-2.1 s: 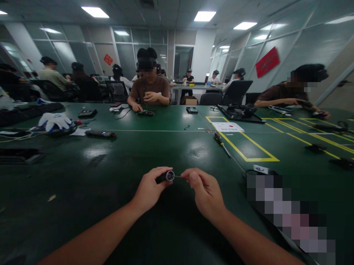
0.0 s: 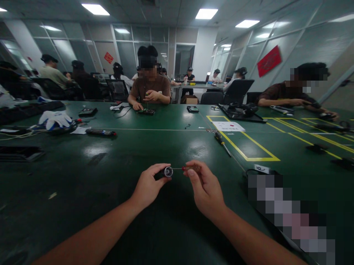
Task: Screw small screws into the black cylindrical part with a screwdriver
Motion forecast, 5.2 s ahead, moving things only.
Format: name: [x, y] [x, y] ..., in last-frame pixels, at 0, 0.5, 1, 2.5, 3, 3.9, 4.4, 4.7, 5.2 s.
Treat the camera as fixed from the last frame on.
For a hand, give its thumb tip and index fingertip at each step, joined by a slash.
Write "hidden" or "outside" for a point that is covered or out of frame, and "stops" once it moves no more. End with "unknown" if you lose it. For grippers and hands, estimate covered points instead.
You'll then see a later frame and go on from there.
right hand: [190, 170]/[186, 165] [189, 171]/[185, 166] [187, 172]/[182, 167] [186, 171]/[186, 169] [188, 168]/[186, 168] [188, 167]/[187, 166] [191, 160]/[188, 162] [196, 159]/[193, 163] [189, 166]/[187, 165]

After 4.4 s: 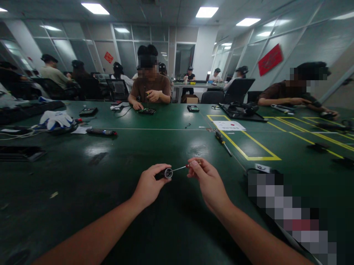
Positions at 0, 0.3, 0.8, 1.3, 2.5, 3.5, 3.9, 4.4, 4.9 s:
right hand: [191, 160]/[188, 162] [196, 158]/[193, 163] [189, 165]/[187, 164] [190, 164]/[187, 166] [191, 163]/[188, 163] [192, 159]/[188, 160] [196, 156]/[191, 162] [190, 166]/[186, 164] [188, 169]/[183, 166]

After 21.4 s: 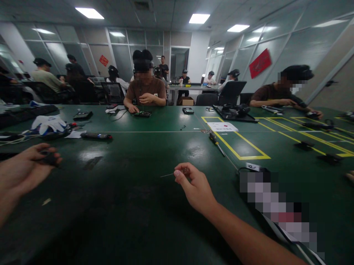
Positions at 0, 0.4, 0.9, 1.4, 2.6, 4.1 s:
black cylindrical part with silver rim: [49, 158] [163, 170] [168, 178] [166, 179] [166, 176] [163, 176]
small red-handled screwdriver: [175, 173] [189, 177] [189, 173] [185, 174] [184, 174] [181, 173]
left hand: [50, 155]/[54, 147] [164, 181]/[167, 163] [171, 184]/[174, 170] [170, 186]/[172, 173] [169, 181]/[171, 169] [165, 179]/[169, 168]
right hand: [176, 171]/[174, 172] [190, 163]/[190, 172] [193, 166]/[189, 166] [186, 172]/[184, 170] [184, 174]/[181, 172] [186, 165]/[182, 168]

